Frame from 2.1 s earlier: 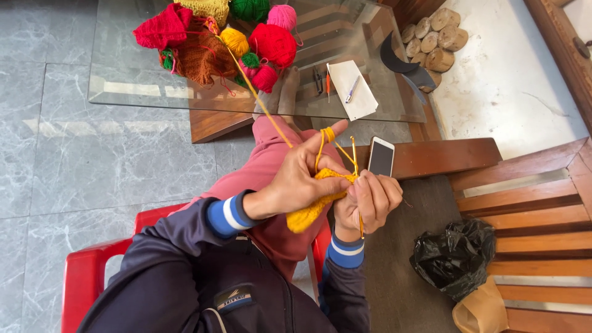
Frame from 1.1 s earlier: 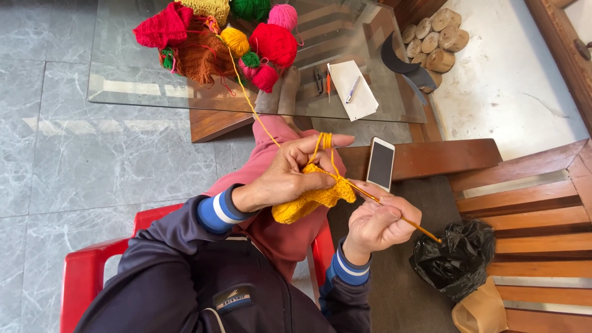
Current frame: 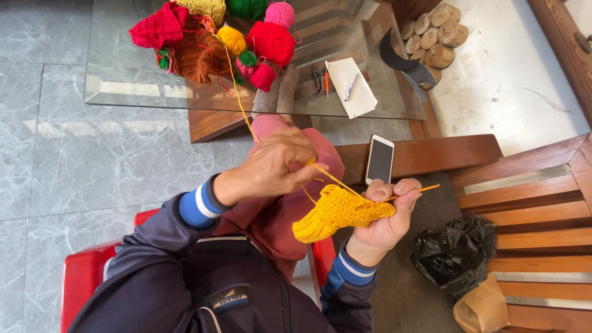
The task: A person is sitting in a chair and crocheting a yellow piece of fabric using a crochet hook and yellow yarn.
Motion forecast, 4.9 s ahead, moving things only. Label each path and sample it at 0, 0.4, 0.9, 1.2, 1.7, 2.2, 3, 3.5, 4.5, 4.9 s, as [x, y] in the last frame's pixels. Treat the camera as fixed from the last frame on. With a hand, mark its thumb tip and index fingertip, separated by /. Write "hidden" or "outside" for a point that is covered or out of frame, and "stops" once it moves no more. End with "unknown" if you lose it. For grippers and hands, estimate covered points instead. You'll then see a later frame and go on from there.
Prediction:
yellow crocheted fabric piece: [339, 212] [327, 204] [334, 186] [317, 202] [313, 195] [319, 208] [316, 205] [309, 211] [320, 211] [321, 203]
gold crochet hook: [398, 195] [390, 211] [368, 203] [363, 191] [382, 210] [366, 200] [383, 215] [370, 224] [363, 202] [369, 215]
left hand: [324, 170]/[306, 171] [355, 202]/[354, 118] [356, 193]/[344, 121] [345, 187]/[337, 120] [341, 180]/[339, 119] [349, 194]/[347, 133] [339, 179]/[343, 132] [330, 177]/[340, 129] [345, 184]/[340, 123] [343, 178]/[344, 128]
right hand: [415, 195]/[400, 193] [396, 211]/[386, 201] [358, 201]/[367, 191] [360, 200]/[358, 183] [386, 217]/[379, 202] [360, 204]/[361, 191] [391, 227]/[383, 211] [369, 232]/[369, 219] [364, 217]/[366, 199] [369, 222]/[370, 205]

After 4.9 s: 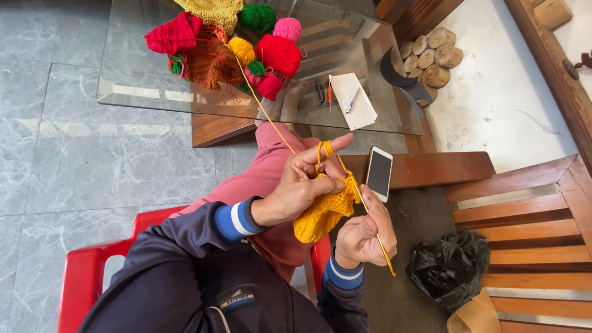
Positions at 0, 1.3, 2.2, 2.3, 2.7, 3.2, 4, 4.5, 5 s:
yellow crocheted fabric piece: [325, 210] [289, 221] [288, 217] [284, 221] [327, 190] [316, 211] [289, 230] [279, 228] [320, 196]
gold crochet hook: [371, 223] [385, 218] [371, 218] [380, 222] [377, 198] [378, 193] [375, 215] [382, 221] [376, 191]
left hand: [347, 186]/[350, 139] [324, 210]/[353, 185] [323, 207]/[350, 182] [318, 212]/[350, 190] [335, 193]/[347, 170] [342, 195]/[348, 163] [322, 218]/[362, 185] [313, 225]/[361, 202] [336, 197]/[343, 172]
right hand: [371, 229]/[372, 213] [404, 225]/[386, 219] [389, 230]/[377, 219] [391, 229]/[375, 220] [397, 199]/[384, 197] [392, 195]/[384, 195] [391, 224]/[374, 213] [398, 230]/[381, 220] [393, 191]/[379, 190]

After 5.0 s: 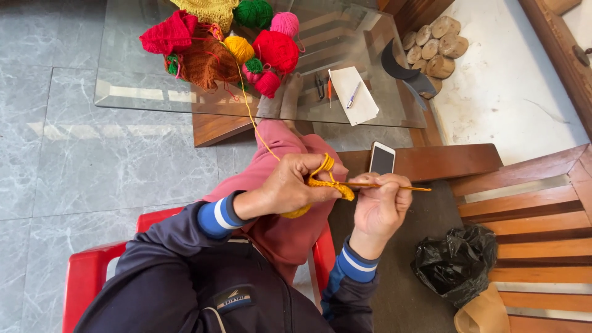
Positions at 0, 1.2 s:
gold crochet hook: [377, 186] [349, 158]
left hand: [337, 192]/[343, 167] [330, 162]/[333, 164]
right hand: [395, 185]/[381, 185] [357, 161]/[350, 162]

